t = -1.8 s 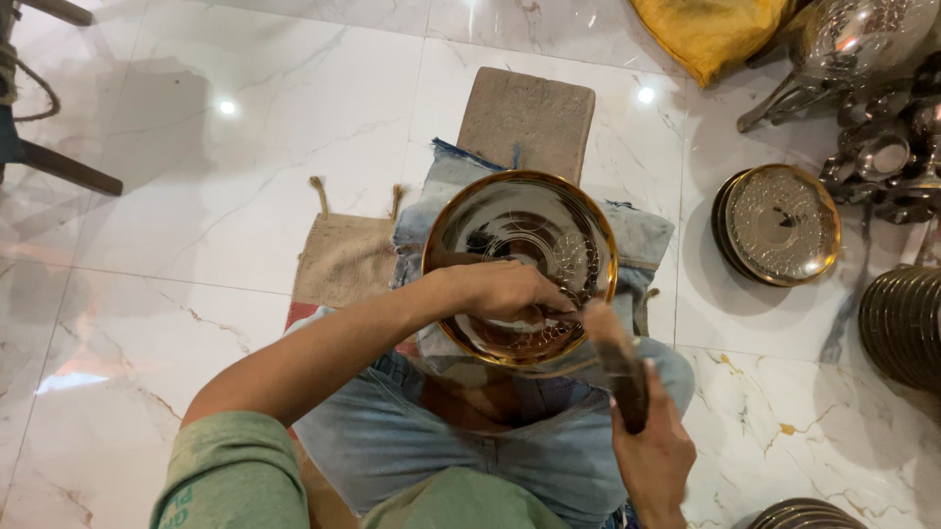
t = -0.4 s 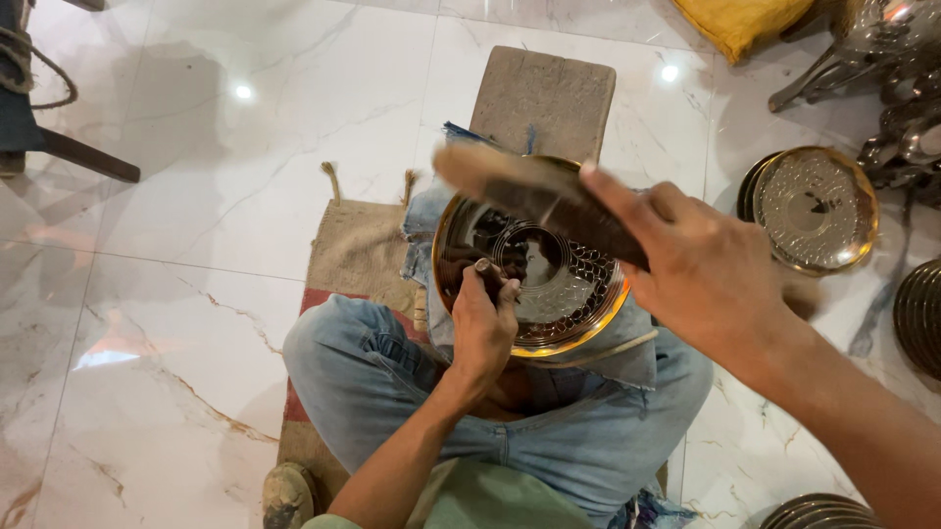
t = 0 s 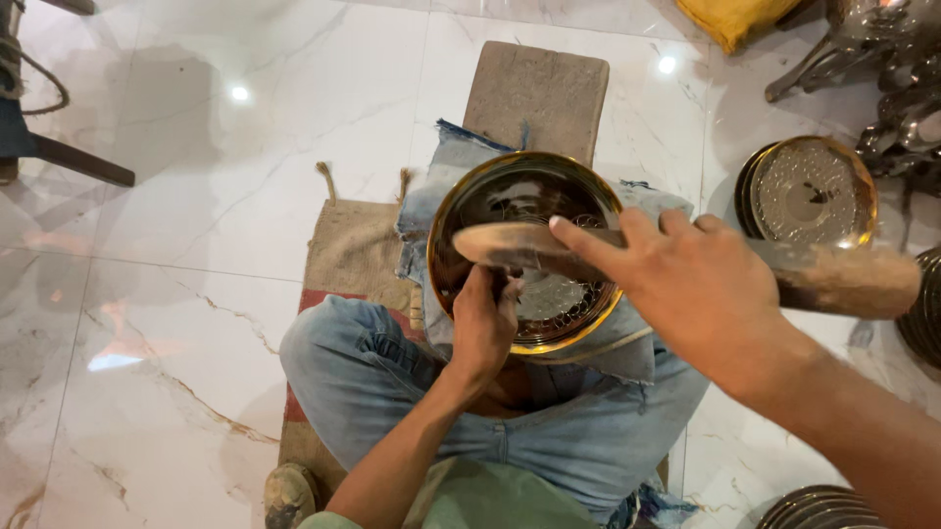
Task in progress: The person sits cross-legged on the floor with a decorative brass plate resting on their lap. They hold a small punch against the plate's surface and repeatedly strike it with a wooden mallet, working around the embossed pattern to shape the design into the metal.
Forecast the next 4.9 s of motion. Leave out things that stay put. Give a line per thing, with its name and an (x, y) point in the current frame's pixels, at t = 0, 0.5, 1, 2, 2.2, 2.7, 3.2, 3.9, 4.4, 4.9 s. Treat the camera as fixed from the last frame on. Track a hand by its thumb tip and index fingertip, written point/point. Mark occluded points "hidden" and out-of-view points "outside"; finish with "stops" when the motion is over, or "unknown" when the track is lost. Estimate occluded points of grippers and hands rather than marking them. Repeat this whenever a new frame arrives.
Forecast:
wooden mallet: (684, 264) (675, 281) (651, 354) (645, 259) (594, 239) (635, 250) (674, 278) (636, 390) (657, 371) (660, 330)
small metal punch: (497, 279) (547, 275) (558, 286) (518, 269) (490, 275) (497, 274) (518, 276) (577, 328) (573, 297) (553, 287)
left hand: (517, 279)/(503, 269) (547, 294)/(562, 266) (546, 298)/(574, 275) (523, 291)/(525, 258) (509, 290)/(491, 276) (516, 291)/(497, 275) (527, 293)/(521, 261) (552, 338)/(593, 324) (549, 313)/(585, 287) (542, 308)/(570, 276)
right hand: (639, 262)/(551, 212) (677, 322)/(694, 268) (636, 394)/(679, 341) (641, 289)/(651, 211) (608, 277)/(577, 186) (641, 276)/(595, 195) (659, 298)/(610, 221) (620, 417)/(675, 384) (623, 403)/(694, 364) (642, 360)/(691, 313)

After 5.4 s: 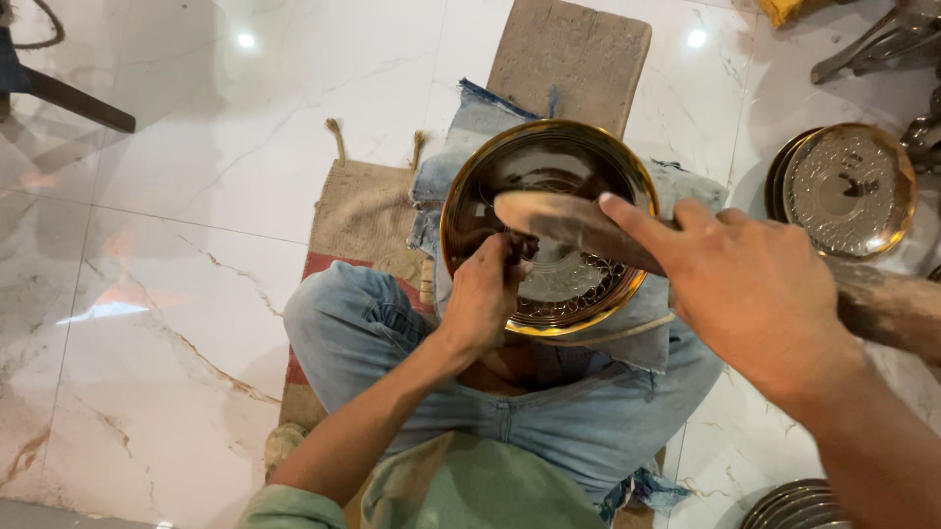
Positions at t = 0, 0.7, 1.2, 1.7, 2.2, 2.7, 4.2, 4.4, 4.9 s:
wooden mallet: (713, 267) (718, 279) (620, 236) (700, 280) (646, 385) (650, 322) (700, 255) (694, 314) (670, 347)
small metal punch: (513, 253) (501, 254) (510, 252) (566, 266) (594, 310) (478, 208) (573, 239) (592, 254) (598, 249)
left hand: (525, 262)/(513, 244) (526, 262)/(507, 248) (532, 266)/(520, 257) (561, 282)/(572, 258) (566, 319)/(605, 310) (508, 220)/(497, 194) (556, 265)/(589, 232) (574, 273)/(615, 248) (573, 270)/(613, 242)
right hand: (669, 252)/(610, 169) (677, 262)/(619, 200) (669, 283)/(603, 193) (685, 314)/(723, 244) (628, 403)/(697, 381) (601, 338)/(669, 304) (712, 317)/(703, 237) (691, 347)/(724, 284) (640, 378)/(703, 339)

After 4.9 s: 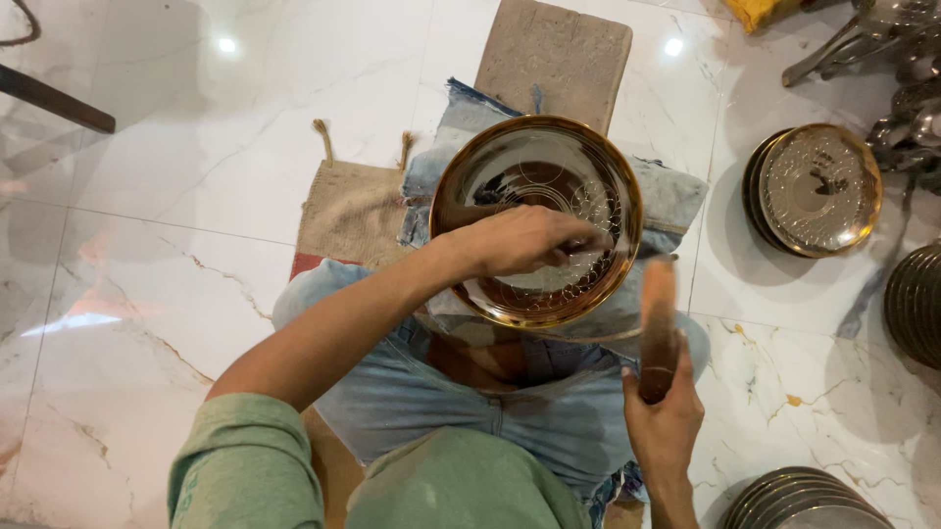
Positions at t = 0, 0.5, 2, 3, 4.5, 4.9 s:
wooden mallet: (656, 341) (706, 279) (660, 335) (678, 265) (685, 344) (690, 329)
small metal punch: (585, 245) (558, 238) (575, 264) (548, 241) (571, 281) (557, 245)
left hand: (561, 266)/(600, 238) (548, 257)/(579, 223) (550, 281)/(589, 258) (541, 259)/(560, 230) (543, 291)/(579, 275) (542, 268)/(569, 232)
right hand: (628, 373)/(687, 332) (665, 310)/(707, 249) (653, 351)/(701, 299) (666, 300)/(696, 231) (641, 362)/(694, 324) (649, 354)/(725, 313)

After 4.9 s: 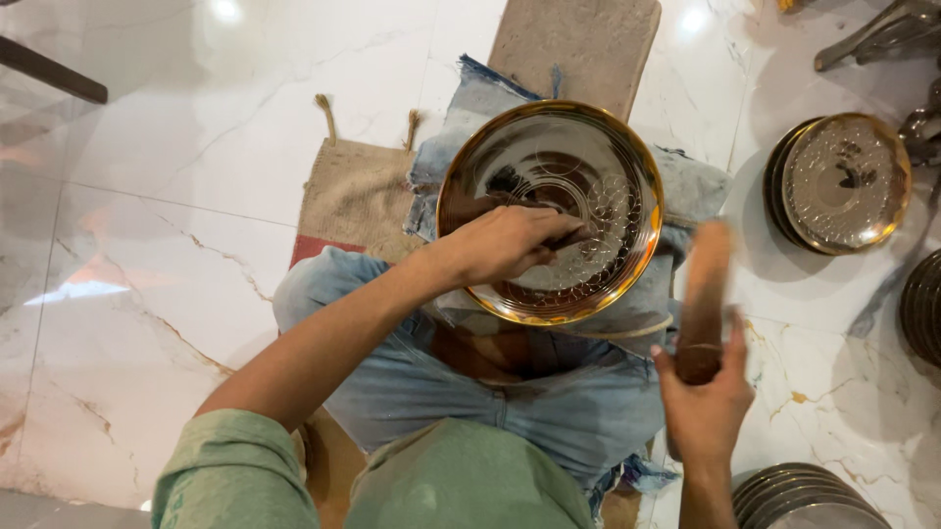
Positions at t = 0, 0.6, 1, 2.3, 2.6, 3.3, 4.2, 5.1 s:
wooden mallet: (701, 326) (702, 270) (705, 252) (638, 365) (672, 308) (666, 237) (612, 260) (627, 416)
small metal punch: (569, 237) (535, 229) (491, 241) (576, 280) (533, 232) (512, 228) (411, 254) (574, 310)
left hand: (552, 259)/(582, 223) (538, 249)/(546, 212) (511, 249)/(495, 231) (563, 287)/(596, 270) (536, 256)/(542, 211) (516, 255)/(517, 218) (449, 244)/(424, 230) (542, 321)/(588, 313)
right hand: (657, 350)/(739, 312) (680, 275)/(671, 190) (654, 234)/(564, 172) (623, 388)/(681, 352) (650, 336)/(713, 288) (663, 266)/(627, 175) (648, 291)/(627, 220) (605, 439)/(624, 418)

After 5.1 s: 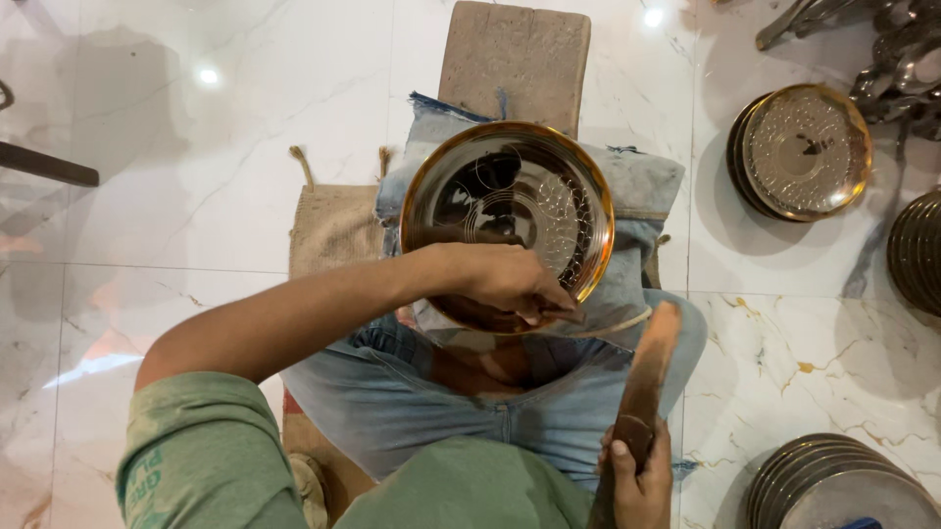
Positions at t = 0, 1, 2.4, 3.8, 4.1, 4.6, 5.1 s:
wooden mallet: (635, 411) (680, 311) (649, 385) (652, 303) (590, 178) (651, 234) (663, 387)
small metal punch: (562, 313) (485, 265) (555, 323) (480, 275) (472, 268) (521, 264) (558, 317)
left hand: (532, 328)/(576, 314) (510, 278)/(489, 253) (530, 333)/(568, 320) (506, 287)/(482, 259) (494, 281)/(473, 257) (523, 290)/(526, 256) (531, 334)/(568, 319)
right hand: (616, 437)/(634, 414) (636, 355)/(688, 302) (615, 407)/(676, 382) (636, 344)/(672, 269) (604, 240)/(597, 144) (654, 282)/(660, 204) (620, 397)/(679, 373)

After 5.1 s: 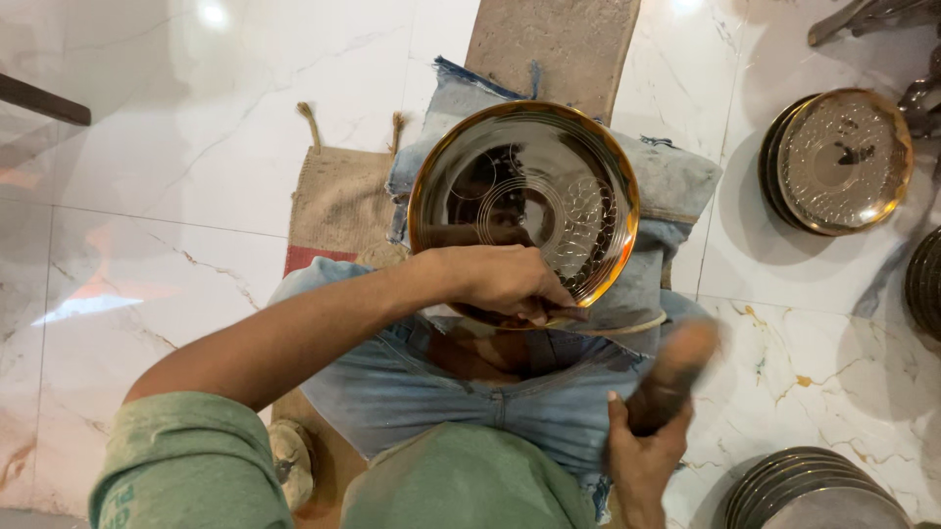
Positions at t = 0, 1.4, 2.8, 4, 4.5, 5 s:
wooden mallet: (662, 389) (724, 234) (654, 246) (632, 195) (662, 317) (686, 347)
small metal punch: (566, 312) (341, 190) (441, 204) (508, 239) (558, 285) (577, 276)
left hand: (537, 326)/(575, 314) (375, 185)/(363, 169) (468, 225)/(457, 204) (515, 269)/(513, 237) (541, 305)/(573, 280) (547, 295)/(588, 271)
right hand: (617, 395)/(680, 377) (669, 255)/(719, 210) (617, 268)/(672, 218) (652, 242)/(637, 149) (633, 354)/(682, 295) (636, 374)/(720, 339)

